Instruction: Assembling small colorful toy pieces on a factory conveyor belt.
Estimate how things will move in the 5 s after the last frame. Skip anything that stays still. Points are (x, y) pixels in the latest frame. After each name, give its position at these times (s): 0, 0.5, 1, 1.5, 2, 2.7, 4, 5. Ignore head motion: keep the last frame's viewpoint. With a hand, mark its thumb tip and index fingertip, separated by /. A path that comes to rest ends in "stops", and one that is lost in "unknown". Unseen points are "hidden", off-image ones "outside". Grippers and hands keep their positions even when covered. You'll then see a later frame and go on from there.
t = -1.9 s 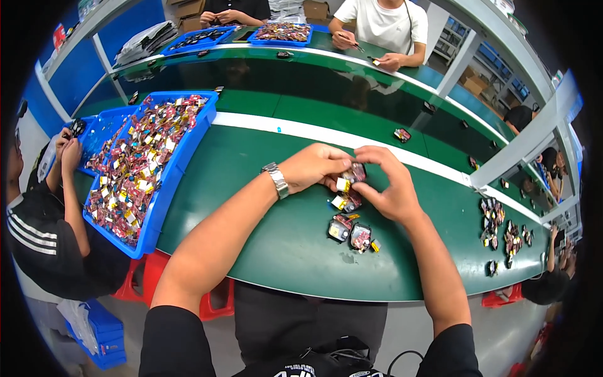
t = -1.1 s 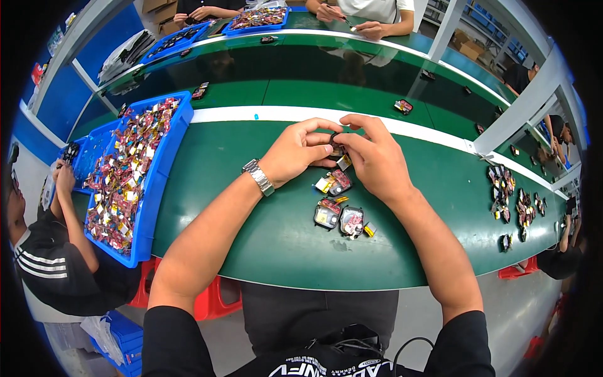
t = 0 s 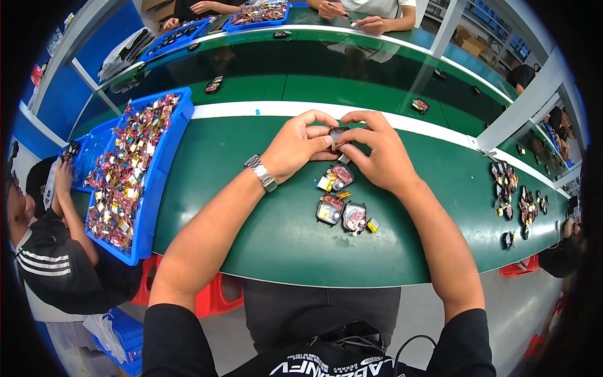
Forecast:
black toy module with red circuit board and yellow battery: (338, 139) (338, 142) (336, 142) (335, 137) (335, 136) (335, 137) (342, 102) (390, 95)
left hand: (331, 140)/(335, 125) (332, 146)/(339, 130) (329, 142)/(336, 129) (329, 139)/(333, 126) (329, 135)/(331, 124) (331, 132)/(335, 122) (310, 113)/(314, 103) (308, 112)/(311, 104)
right hand: (347, 148)/(344, 142) (346, 151)/(343, 147) (343, 150)/(339, 145) (339, 148)/(333, 140) (338, 146)/(331, 138) (342, 140)/(342, 134) (339, 107)/(341, 87) (383, 96)/(391, 81)

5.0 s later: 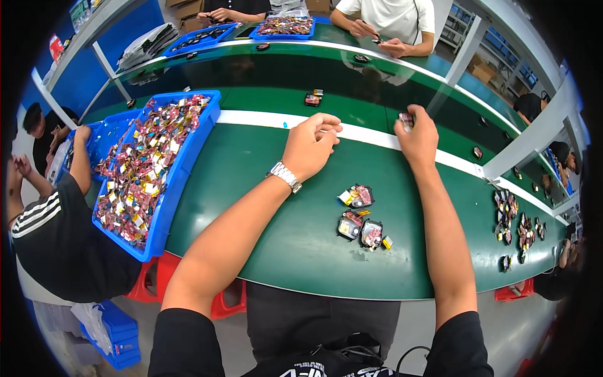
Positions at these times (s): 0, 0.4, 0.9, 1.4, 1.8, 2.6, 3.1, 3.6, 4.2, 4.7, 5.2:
black toy module with red circuit board and yellow battery: (406, 121) (422, 134) stops
black toy module with red circuit board and yellow battery: (314, 98) (314, 98) (320, 117) (402, 169) (403, 172) (383, 174) (387, 173) (393, 171) (401, 171) (408, 169) (416, 166)
left hand: (333, 131)/(336, 123) (305, 117)/(306, 114) (313, 112)/(315, 114) (358, 156)/(364, 152) (358, 155)/(365, 144) (356, 159)/(360, 149) (358, 159)/(363, 150) (362, 166)/(364, 150) (356, 164)/(362, 152) (358, 161)/(361, 150) (358, 158)/(359, 143)
right hand: (401, 122)/(410, 108) (334, 115)/(352, 100) (346, 128)/(351, 101) (380, 173)/(380, 145) (373, 167)/(373, 158) (366, 172)/(368, 166) (369, 174)/(368, 169) (368, 171)/(369, 167) (367, 174)/(367, 169) (367, 173)/(366, 165) (367, 170)/(366, 162)

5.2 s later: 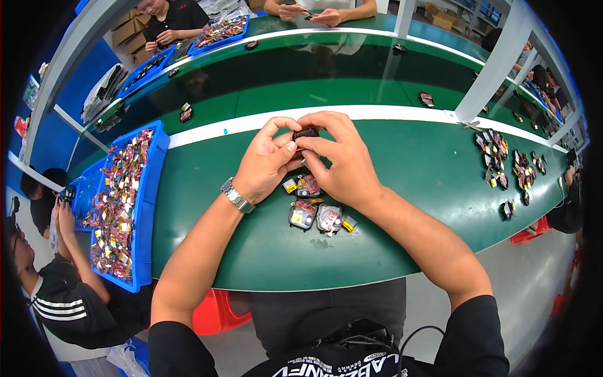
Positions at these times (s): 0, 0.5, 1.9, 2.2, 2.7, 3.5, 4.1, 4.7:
black toy module with red circuit board and yellow battery: (305, 139) (307, 140) (302, 141) (302, 142) (301, 145) (304, 138) (358, 91) (363, 94)
black toy module with red circuit board and yellow battery: (186, 113) (186, 113) (186, 113) (186, 113) (186, 113) (186, 113) (186, 113) (246, 97)
left hand: (297, 142)/(296, 127) (296, 144)/(297, 129) (299, 141)/(300, 131) (301, 141)/(301, 129) (302, 142)/(303, 131) (302, 139)/(303, 128) (250, 122)/(248, 113) (263, 100)/(239, 103)
right hand: (310, 151)/(304, 144) (313, 152)/(306, 146) (314, 147)/(311, 141) (317, 149)/(311, 140) (316, 147)/(314, 140) (309, 149)/(309, 135) (354, 95)/(358, 88) (341, 128)/(340, 115)

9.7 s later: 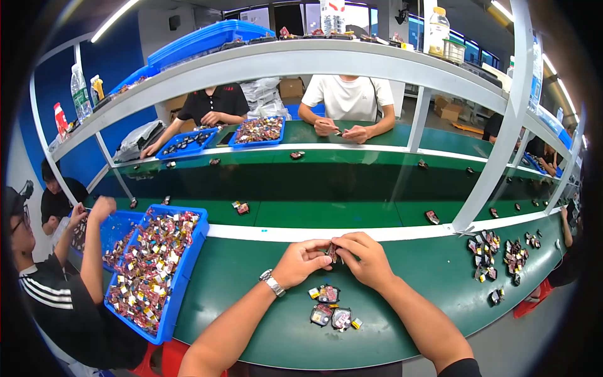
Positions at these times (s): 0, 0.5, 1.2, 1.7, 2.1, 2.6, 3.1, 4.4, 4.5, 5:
left hand: (328, 258)/(333, 243) (320, 245)/(329, 239) (321, 247)/(327, 240) (322, 250)/(330, 242) stops
right hand: (340, 251)/(336, 240) (334, 256)/(332, 248) (336, 260)/(332, 254) (336, 263)/(337, 255) (335, 258)/(335, 255) (333, 261)/(333, 257) (332, 260)/(331, 254) stops

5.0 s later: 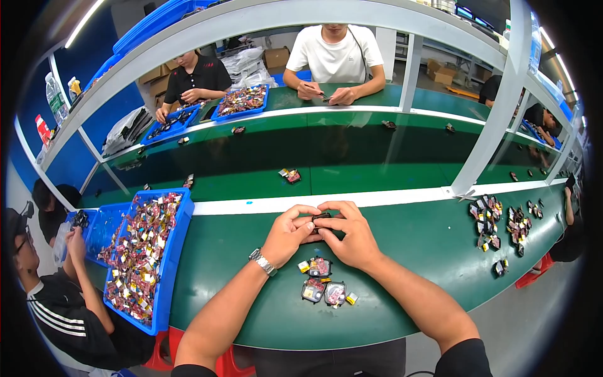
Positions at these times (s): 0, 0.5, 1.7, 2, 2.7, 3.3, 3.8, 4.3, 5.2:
black toy module with red circuit board and yellow battery: (321, 221) (321, 223) (328, 217) (328, 214) (351, 197) (368, 172) stops
black toy module with red circuit board and yellow battery: (291, 175) (291, 175) (291, 175) (291, 175) (291, 175) (291, 175) (291, 175) (291, 175) (315, 229)
left hand: (314, 224)/(317, 213) (312, 223)/(315, 214) (320, 219)/(323, 208) (321, 216)/(325, 207) (317, 218)/(317, 200) (321, 223)/(327, 218) (323, 226)/(329, 221) (329, 223)/(335, 219) (309, 220)/(322, 216)
right hand: (324, 231)/(317, 222) (324, 231)/(318, 223) (329, 223)/(327, 216) (329, 221)/(327, 214) (347, 199)/(349, 187) (487, 213)/(540, 147) unknown

